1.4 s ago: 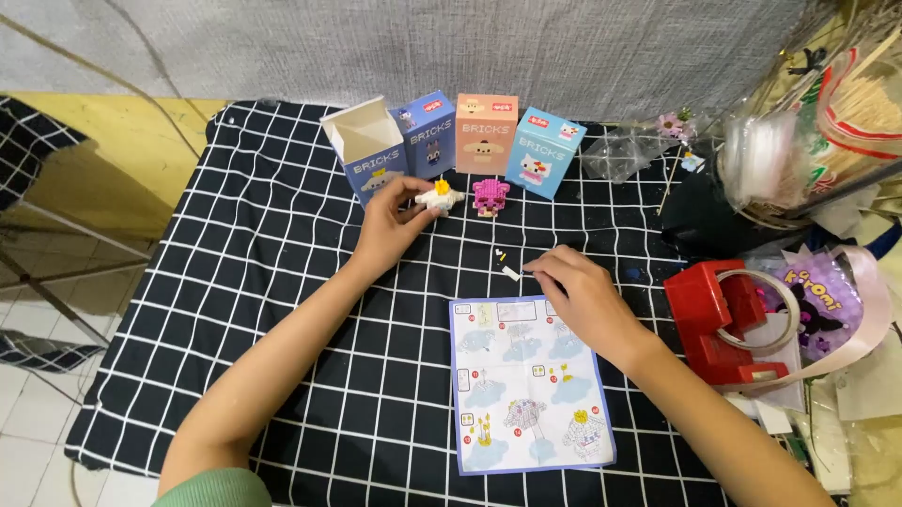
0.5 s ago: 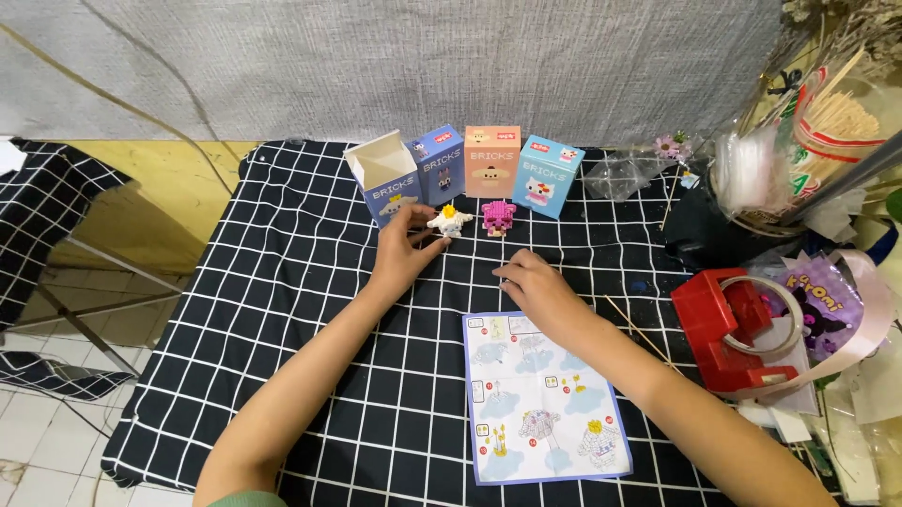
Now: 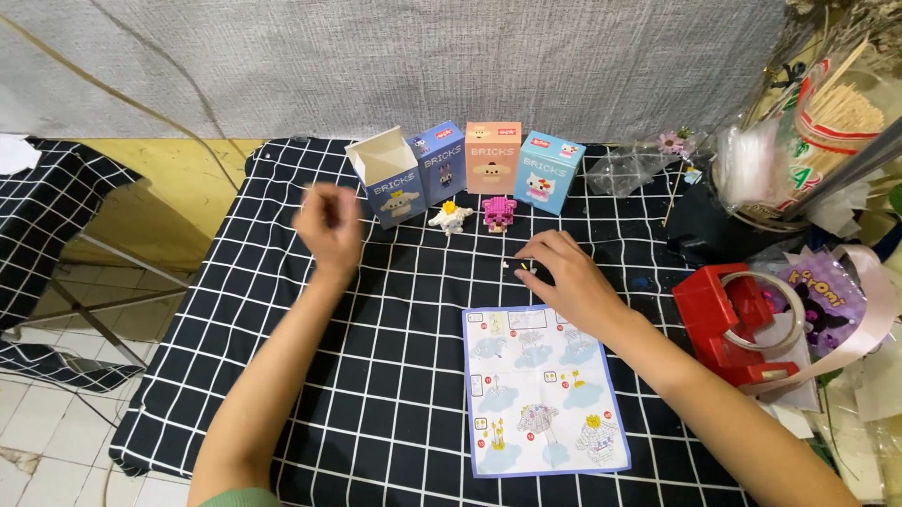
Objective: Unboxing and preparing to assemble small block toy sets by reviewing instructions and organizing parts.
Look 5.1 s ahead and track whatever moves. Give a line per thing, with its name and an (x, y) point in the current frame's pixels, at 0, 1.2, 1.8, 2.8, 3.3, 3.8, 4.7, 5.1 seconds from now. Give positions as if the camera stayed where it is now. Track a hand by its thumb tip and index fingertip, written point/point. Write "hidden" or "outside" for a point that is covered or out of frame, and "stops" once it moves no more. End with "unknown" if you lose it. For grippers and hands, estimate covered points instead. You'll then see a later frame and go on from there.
instruction sheet with purple border: (545, 390) (545, 390) (545, 390) (545, 390) (545, 390) (538, 386) (533, 419) (537, 421)
left hand: (348, 189)/(350, 199) (291, 151)/(307, 156) (276, 150)/(299, 150) unknown
right hand: (523, 274)/(518, 259) (513, 266)/(507, 265) (521, 261)/(507, 259) (548, 277)/(533, 266) (570, 263)/(553, 266) (624, 313)/(602, 310) (588, 318)/(585, 325) (532, 289)/(520, 285)

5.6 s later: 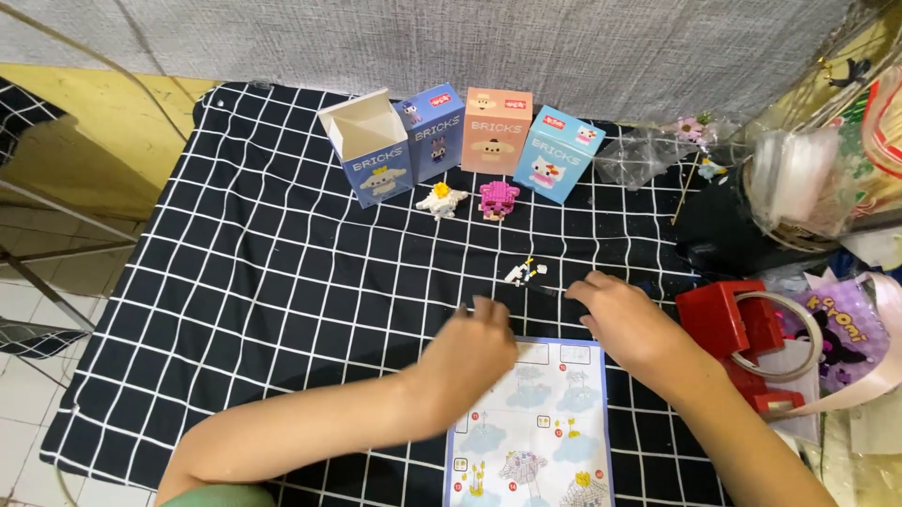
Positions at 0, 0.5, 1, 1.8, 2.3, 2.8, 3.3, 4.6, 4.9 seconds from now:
left hand: (480, 341)/(490, 339) (458, 327)/(491, 325) (470, 322)/(479, 334) (505, 283)/(504, 272) (505, 277)/(511, 266) (508, 280)/(507, 282) (509, 283)/(508, 279) (419, 189)/(400, 207) (393, 181)/(383, 207)
right hand: (586, 317)/(570, 294) (610, 341)/(599, 311) (620, 340)/(608, 316) (541, 287)/(535, 283) (540, 285)/(536, 282) (520, 289)/(516, 286) (519, 292)/(518, 270) (523, 292)/(514, 283) (528, 289)/(519, 278)

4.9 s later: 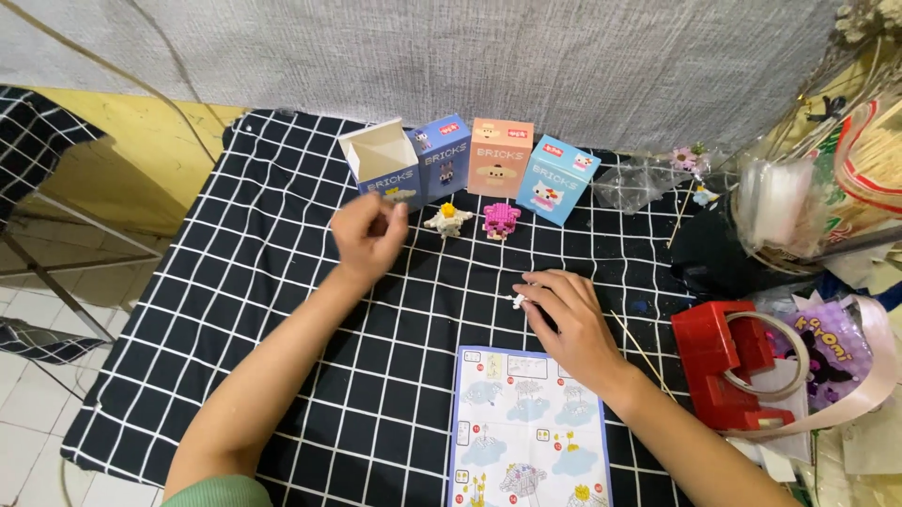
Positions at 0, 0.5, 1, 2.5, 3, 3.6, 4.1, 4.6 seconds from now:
blue Bricks box with crowned white puppy: (383, 166) (381, 183) (376, 186) (385, 179) stops
left hand: (402, 201)/(391, 224) (363, 173)/(350, 158) (363, 178)/(350, 160) (385, 162)/(365, 159) (386, 157)/(391, 141) (387, 174)/(393, 140) (368, 184)/(388, 135) (333, 178)/(379, 163)
right hand: (525, 303)/(517, 293) (467, 205)/(451, 180) (407, 181)/(380, 162) (557, 404)/(544, 395) (546, 416)/(535, 411) stops

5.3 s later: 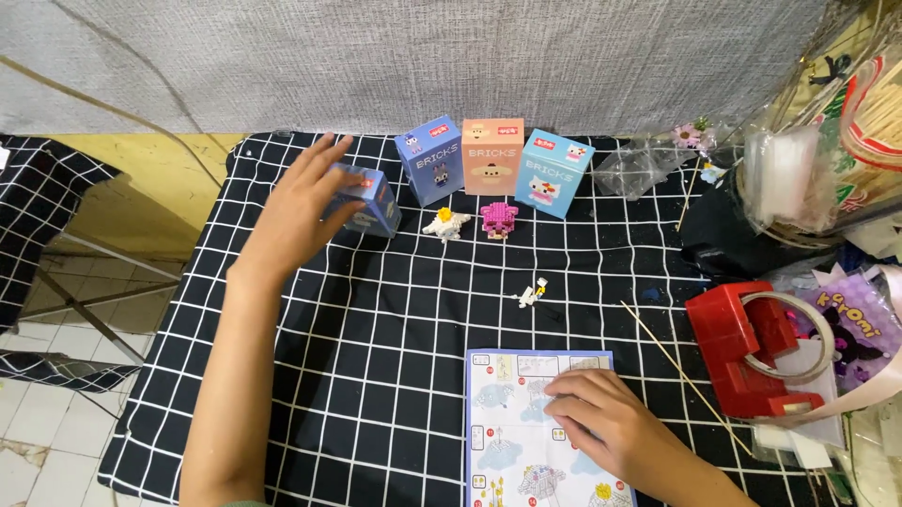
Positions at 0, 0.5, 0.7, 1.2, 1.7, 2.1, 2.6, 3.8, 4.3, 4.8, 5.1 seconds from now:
white brick figure with yellow crown: (445, 224) (445, 224) (445, 224) (445, 224) (446, 224) (429, 228) (389, 225) (388, 222) (384, 220) (377, 218) (376, 221)
blue Bricks box with crowned white puppy: (365, 201) (378, 204) (381, 191) (381, 188) (377, 185) (377, 185) (377, 185) (377, 185) (375, 183) stops
left hand: (360, 205)/(363, 180) (362, 204)/(377, 165) (364, 205)/(379, 163) (382, 200)/(368, 156) (451, 243)/(435, 212) (426, 246)/(421, 219) (386, 241)/(376, 225) (392, 239)/(343, 221) (397, 235)/(337, 174) (393, 233)/(333, 175) (394, 235)/(330, 177)
right hand: (561, 421)/(546, 419) (561, 425)/(549, 419) (561, 425)/(549, 419) (562, 424)/(550, 420) (563, 424)/(550, 420) (563, 424)/(550, 421) (560, 425)/(545, 414) (559, 427)/(543, 415) (550, 412)/(527, 400) (518, 348)/(510, 343) (474, 181)/(460, 156)

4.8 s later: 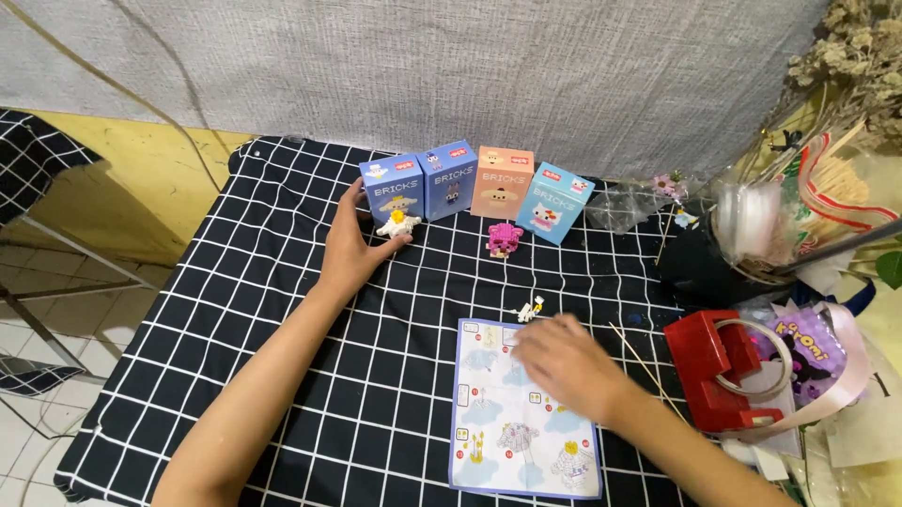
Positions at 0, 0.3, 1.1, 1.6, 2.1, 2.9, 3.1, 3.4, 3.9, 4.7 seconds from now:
white brick figure with yellow crown: (397, 224) (397, 226) (398, 225) (439, 214) (447, 210) stops
blue Bricks box with crowned white puppy: (393, 189) (393, 188) (393, 190) (443, 180) (452, 173) stops
purple-blue Bricks box with Kuromi: (450, 179) (450, 179) (446, 126) (570, 267) (544, 371) (534, 427) (519, 396) (502, 404) (516, 391) (529, 396)
left hand: (411, 239)/(359, 179) (412, 241)/(357, 181) (416, 246)/(364, 173) (447, 232)/(424, 165) (431, 233)/(405, 152) (517, 444)/(533, 394) (505, 421)/(509, 363) (497, 430)/(499, 373) (511, 433)/(514, 357) (457, 177)/(451, 140)
right hand: (525, 354)/(516, 349) (497, 197)/(488, 173) (466, 135)/(447, 97) (574, 275)/(558, 231) (558, 391)/(543, 346) (542, 473)/(557, 424) (553, 420)/(550, 373) (531, 321)/(533, 284) (516, 313)/(506, 309) (516, 311)/(512, 317)

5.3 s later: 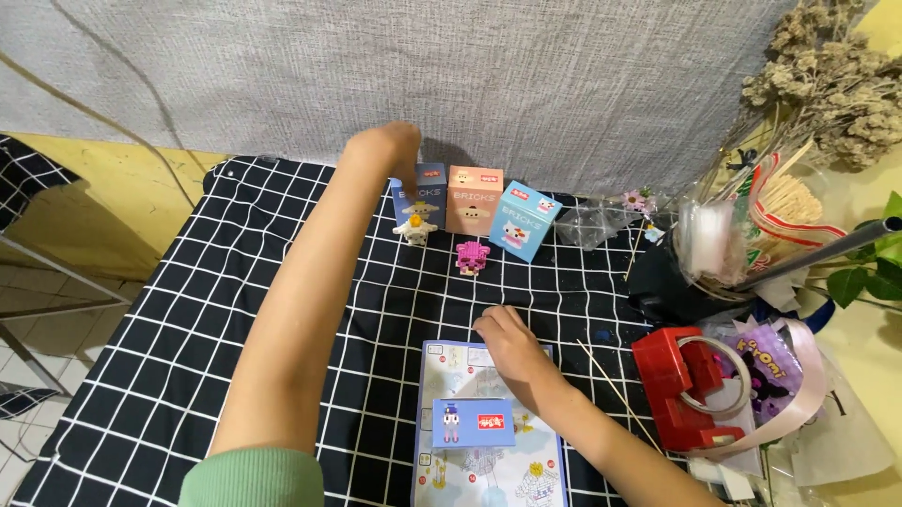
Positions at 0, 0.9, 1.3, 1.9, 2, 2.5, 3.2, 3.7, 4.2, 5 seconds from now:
blue Bricks box with crowned white puppy: (420, 194) (416, 183) (463, 283) (441, 355) (443, 357) (459, 357) (467, 356) (465, 355) (455, 353) (447, 347)
left hand: (411, 203)/(404, 171) (405, 186)/(401, 151) (411, 300)/(441, 276) (370, 369)/(421, 350) (373, 368)/(425, 356) (390, 358)/(438, 358) (445, 355)/(452, 360) (448, 356)/(454, 358) (386, 345)/(419, 353) (364, 348)/(406, 356)
right hand: (478, 331)/(475, 336) (479, 328)/(475, 332) (481, 325)/(472, 317) (490, 339)/(478, 326) (489, 340)/(477, 328) (508, 332)/(498, 329) (482, 363)/(465, 350) (486, 381)/(464, 359) (550, 340)/(513, 330) (515, 368)/(494, 324)

